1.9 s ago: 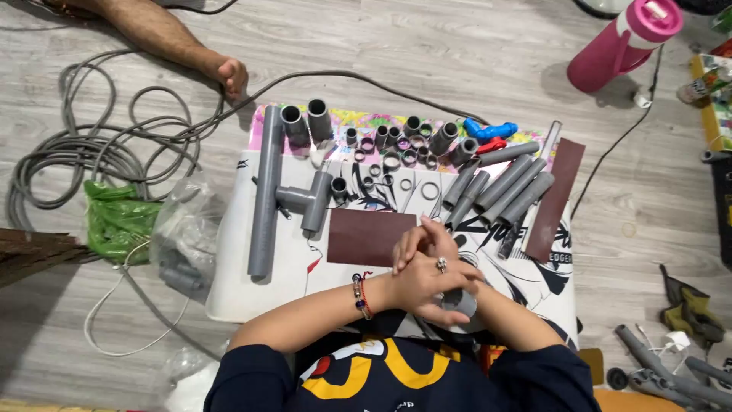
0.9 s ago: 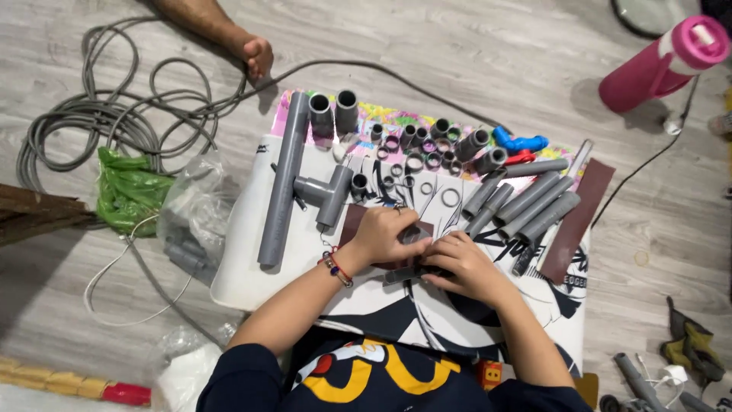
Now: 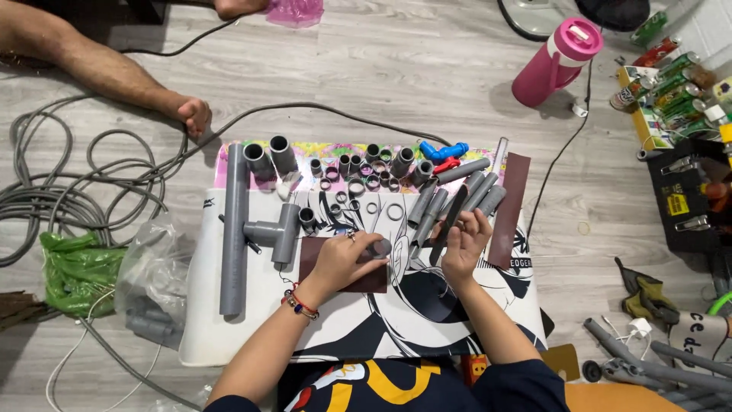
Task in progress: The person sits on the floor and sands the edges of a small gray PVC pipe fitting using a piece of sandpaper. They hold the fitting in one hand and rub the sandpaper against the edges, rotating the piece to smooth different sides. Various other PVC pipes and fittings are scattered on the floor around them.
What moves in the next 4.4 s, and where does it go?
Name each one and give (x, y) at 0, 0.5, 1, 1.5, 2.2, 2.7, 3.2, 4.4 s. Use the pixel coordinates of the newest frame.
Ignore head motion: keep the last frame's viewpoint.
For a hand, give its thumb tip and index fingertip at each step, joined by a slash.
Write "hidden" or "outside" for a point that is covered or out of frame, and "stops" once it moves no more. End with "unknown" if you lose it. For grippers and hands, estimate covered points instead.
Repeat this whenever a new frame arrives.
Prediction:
black sanding stick: (448, 224) (415, 217) (405, 251) (407, 247) (398, 242) (395, 247) (388, 254) (391, 248)
left hand: (385, 262)/(381, 237) (383, 261)/(379, 237) (387, 271)/(385, 247) (391, 270)/(383, 251) (394, 265)/(382, 252) (389, 265)/(379, 249) (382, 267)/(379, 243) (372, 255)/(378, 235)
right hand: (453, 229)/(475, 209) (429, 224)/(418, 214) (400, 253)/(397, 239) (405, 250)/(400, 236) (402, 247)/(395, 235) (400, 252)/(394, 239) stops

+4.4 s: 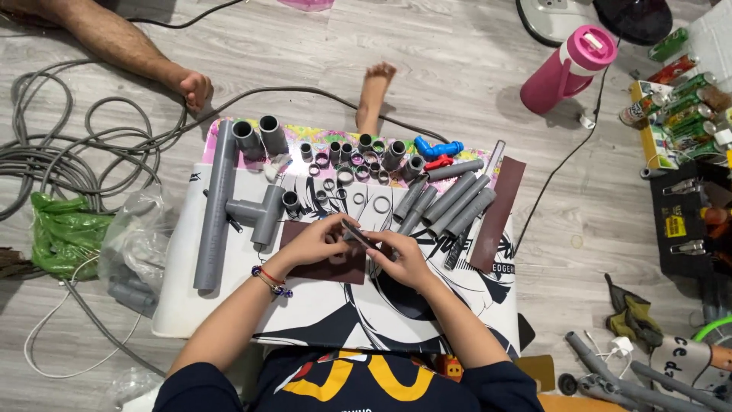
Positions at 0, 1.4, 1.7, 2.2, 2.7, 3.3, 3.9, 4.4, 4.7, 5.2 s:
black sanding stick: (365, 241) (361, 232) (362, 239) (369, 235) (369, 234) (367, 241) (364, 234) (364, 229) (373, 231) (373, 226)
left hand: (348, 246)/(357, 227) (357, 248)/(354, 226) (358, 250)/(358, 228) (357, 252)/(360, 226) (354, 245)/(355, 222) (357, 253)/(360, 229) (352, 243)/(353, 227) (358, 244)/(355, 210) (364, 248)/(361, 220) (361, 244)/(354, 218)
right hand: (369, 249)/(366, 233) (364, 241)/(360, 223) (363, 243)/(358, 229) (373, 233)/(365, 226) (368, 238)/(362, 235) (367, 240)/(357, 235) (368, 238)/(358, 232) (373, 229)/(359, 225) (371, 236)/(365, 229) (373, 229)/(368, 217)

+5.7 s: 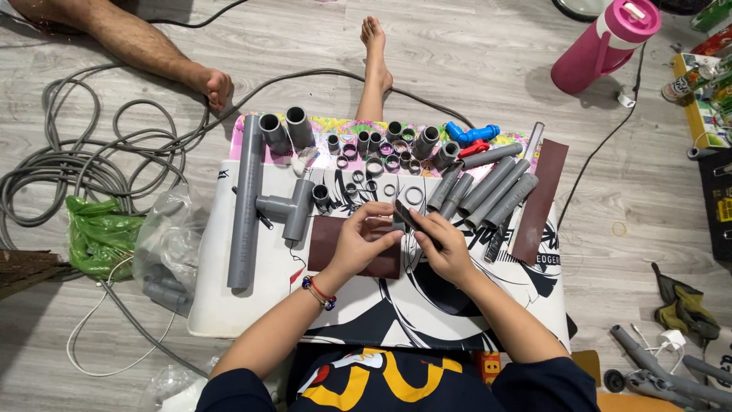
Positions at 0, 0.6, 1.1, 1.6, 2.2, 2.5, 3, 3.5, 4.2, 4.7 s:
small gray PVC fitting: (399, 221) (391, 219) (396, 221) (387, 212) (399, 227) (403, 231) (393, 218) (399, 221) (402, 223) (388, 216)
left hand: (401, 235)/(391, 213) (394, 230)/(384, 210) (399, 234)/(388, 212) (392, 224)/(380, 203) (405, 239)/(393, 215) (407, 243)/(393, 222) (398, 230)/(382, 212) (403, 234)/(389, 214) (406, 237)/(390, 216) (394, 231)/(379, 207)
right hand: (417, 233)/(408, 213) (413, 239)/(401, 218) (412, 237)/(403, 213) (404, 248)/(398, 222) (411, 242)/(404, 216) (418, 237)/(405, 212) (421, 236)/(405, 215) (418, 232)/(406, 210) (423, 230)/(408, 209) (417, 238)/(403, 216)

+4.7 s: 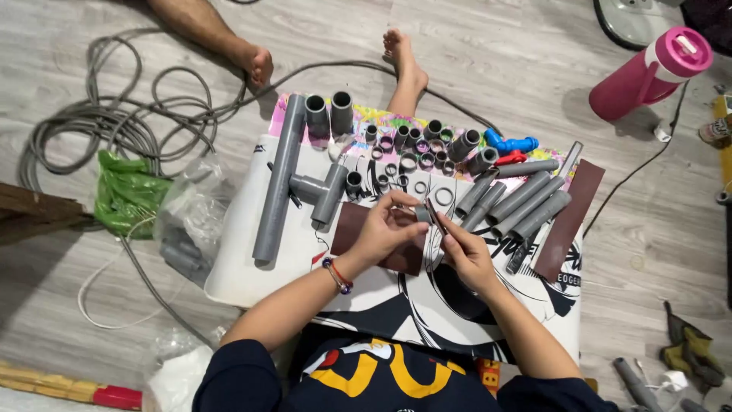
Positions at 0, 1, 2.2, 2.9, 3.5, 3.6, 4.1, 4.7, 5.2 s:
black sanding stick: (438, 221) (438, 229) (439, 223) (442, 227) (434, 217) (435, 211) (440, 229) (442, 224) (503, 198)
left hand: (426, 228)/(414, 203) (429, 232)/(417, 209) (425, 229)/(417, 205) (424, 231)/(419, 205) (432, 236)/(428, 218) (432, 233)/(428, 214) (427, 235)/(426, 195) (426, 230)/(424, 198) (415, 209)/(417, 192)
right hand: (448, 239)/(436, 215) (445, 245)/(437, 222) (449, 237)/(438, 214) (446, 238)/(437, 214) (440, 232)/(433, 207) (442, 228)/(438, 203) (440, 231)/(440, 216) (444, 222)/(443, 218) (502, 207)/(508, 184)

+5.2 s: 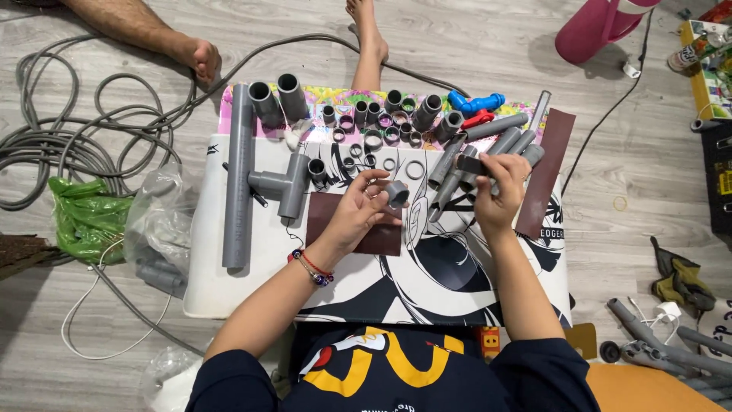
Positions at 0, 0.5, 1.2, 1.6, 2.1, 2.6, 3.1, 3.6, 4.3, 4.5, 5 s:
small gray PVC fitting: (396, 193) (398, 195) (394, 194) (398, 198) (396, 197) (393, 196) (391, 197) (392, 192) (401, 202) (409, 206) (408, 210)
black sanding stick: (476, 167) (429, 193) (425, 186) (411, 198) (407, 200) (405, 202) (405, 201) (412, 187) (418, 198) (438, 216) (430, 225)
left hand: (386, 191)/(387, 173) (389, 194)/(400, 178) (383, 192)/(389, 179) (390, 196)/(394, 182) (390, 194)/(394, 182) (387, 194)/(391, 182) (386, 196)/(389, 180) (390, 196)/(390, 179) (405, 214)/(395, 190) (409, 217)/(399, 200) (411, 218)/(404, 194)
right hand: (475, 177)/(479, 153) (430, 191)/(426, 185) (437, 193)/(432, 177) (418, 201)/(411, 190) (412, 210)/(404, 187) (410, 211)/(398, 186) (406, 213)/(403, 190) (420, 197)/(415, 178) (418, 207)/(413, 181) (413, 217)/(414, 207) (413, 216)/(411, 219)

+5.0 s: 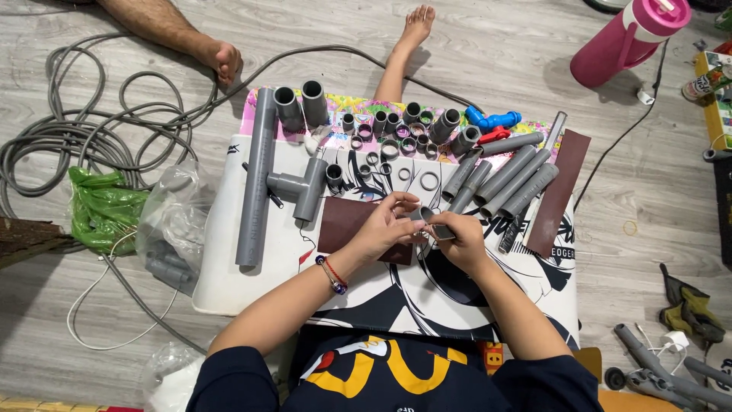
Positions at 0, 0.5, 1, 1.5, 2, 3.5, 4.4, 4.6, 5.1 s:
black sanding stick: (443, 231) (439, 239) (428, 240) (419, 245) (410, 251) (420, 248) (422, 241) (419, 243) (411, 256)
left hand: (424, 224)/(416, 200) (423, 220)/(425, 204) (409, 205)/(416, 201) (412, 210)/(420, 209) (416, 215)/(421, 215) (412, 210)/(418, 208) (421, 217)/(425, 212) (421, 215)/(426, 211) (414, 218)/(417, 218)
right hand: (426, 222)/(423, 225) (428, 224)/(428, 229) (429, 219)/(417, 220) (430, 231)/(416, 227) (435, 238)/(413, 235) (417, 229)/(422, 230) (415, 228)/(426, 241) (412, 231)/(423, 242) (404, 237)/(418, 247)

